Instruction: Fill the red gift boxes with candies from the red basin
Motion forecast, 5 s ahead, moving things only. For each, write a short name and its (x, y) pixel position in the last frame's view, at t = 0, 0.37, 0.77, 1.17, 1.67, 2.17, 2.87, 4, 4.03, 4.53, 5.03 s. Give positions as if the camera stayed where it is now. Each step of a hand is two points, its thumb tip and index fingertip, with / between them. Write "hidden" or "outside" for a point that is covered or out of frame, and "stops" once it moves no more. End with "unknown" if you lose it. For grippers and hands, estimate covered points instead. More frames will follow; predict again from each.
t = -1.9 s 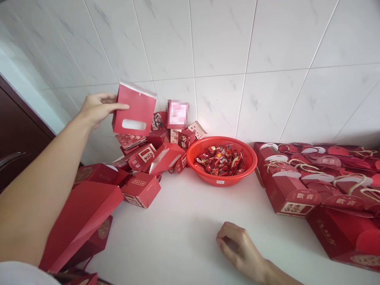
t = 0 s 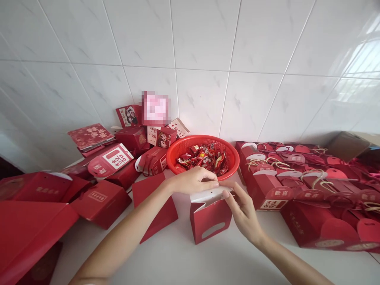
handful of red wrapped candies: hidden hidden hidden (194, 147) (207, 145) (217, 151) (215, 151) (224, 150) stops
left hand: (220, 185)/(214, 193) (198, 151)/(200, 153) (195, 154)/(196, 150) (193, 154)/(196, 147) (202, 150)/(203, 143) (198, 153)/(200, 147) (187, 164)/(194, 161) (198, 156)/(199, 150) (197, 153)/(197, 146) (202, 171)/(210, 165) (207, 168)/(211, 162)
right hand: (223, 190)/(217, 188) (232, 169)/(225, 165) (212, 149)/(211, 151) (211, 151)/(211, 153) (210, 147)/(210, 144) (213, 149)/(217, 149) (213, 149)/(218, 152) (222, 142)/(222, 144) stops

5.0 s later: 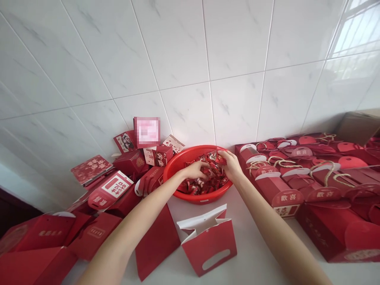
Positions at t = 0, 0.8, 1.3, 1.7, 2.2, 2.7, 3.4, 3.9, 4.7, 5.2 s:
handful of red wrapped candies: (220, 159) (220, 160) (220, 159) (219, 160) (218, 160) (217, 160) (214, 160) (207, 159) (196, 166) (197, 168)
left hand: (206, 181)/(211, 174) (196, 165)/(195, 163) (204, 189)/(203, 184) (209, 194)/(201, 190) (203, 194)/(204, 193) (206, 162)/(205, 169) (204, 166)/(204, 154) (198, 158)/(194, 143) (192, 171)/(193, 157) (194, 175)/(192, 155)
right hand: (218, 151)/(218, 152) (218, 151)/(218, 151) (218, 151)/(218, 152) (217, 152)/(218, 152) (217, 152)/(218, 152) (217, 152)/(217, 151) (215, 152)/(216, 153) (204, 155)/(205, 155) (195, 160)/(198, 160) (192, 166)/(195, 163)

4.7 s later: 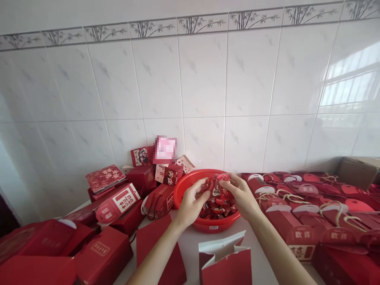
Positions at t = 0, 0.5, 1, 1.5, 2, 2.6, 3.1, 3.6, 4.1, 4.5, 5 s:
red gift box with oval window: (226, 265) (226, 265) (226, 265) (217, 240) (217, 244) (217, 244) (217, 243) (217, 242) (222, 242) (226, 242) (237, 258)
handful of red wrapped candies: (216, 186) (217, 188) (237, 182) (234, 199) (218, 207) (224, 209) hidden hidden hidden hidden hidden
left hand: (212, 191)/(210, 178) (213, 195)/(210, 175) (211, 228)/(216, 226) (213, 218)/(217, 216) (211, 234)/(208, 221) (212, 235)/(213, 212) (213, 234)/(212, 211) (213, 229)/(214, 211) (208, 227)/(218, 196) (211, 211)/(216, 194) (218, 217)/(227, 220)
right hand: (219, 180)/(220, 181) (217, 184)/(217, 183) (239, 176)/(236, 174) (232, 201)/(230, 197) (215, 207)/(211, 207) (222, 211)/(213, 206) (218, 208)/(212, 209) (220, 209)/(215, 206) (229, 222)/(219, 195) (242, 223)/(231, 210) (255, 228)/(243, 225)

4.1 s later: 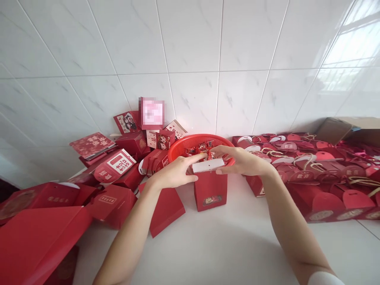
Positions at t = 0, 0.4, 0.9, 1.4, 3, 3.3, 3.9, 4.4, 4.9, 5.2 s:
red gift box with oval window: (210, 187) (213, 187) (223, 197) (228, 200) hidden hidden hidden hidden hidden hidden
red gift box with oval window: (165, 207) (165, 207) (165, 207) (165, 207) (165, 207) (165, 207) (162, 210) (164, 208) (156, 208) (184, 206)
left hand: (198, 178)/(207, 154) (201, 164)/(206, 152) (207, 169)/(215, 170) (216, 175)/(215, 170) (210, 172)/(209, 170) (209, 173)/(208, 173) (202, 173)/(203, 169) (202, 172)/(203, 168) (183, 164)/(188, 159) (192, 184)/(198, 169)
right hand: (217, 172)/(208, 152) (228, 170)/(218, 163) (238, 173)/(228, 173) (237, 171)/(231, 176) unknown

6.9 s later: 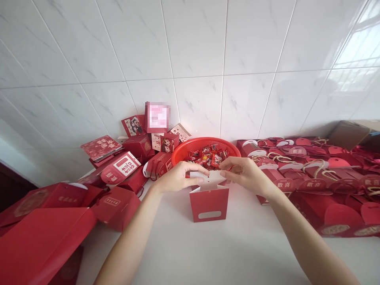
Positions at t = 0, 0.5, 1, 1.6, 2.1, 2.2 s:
left hand: (206, 180)/(209, 176) (204, 175)/(207, 171) (209, 178)/(215, 172) (218, 175)/(215, 174) stops
right hand: (221, 171)/(220, 172) (222, 149)/(222, 152) (217, 149)/(218, 150) stops

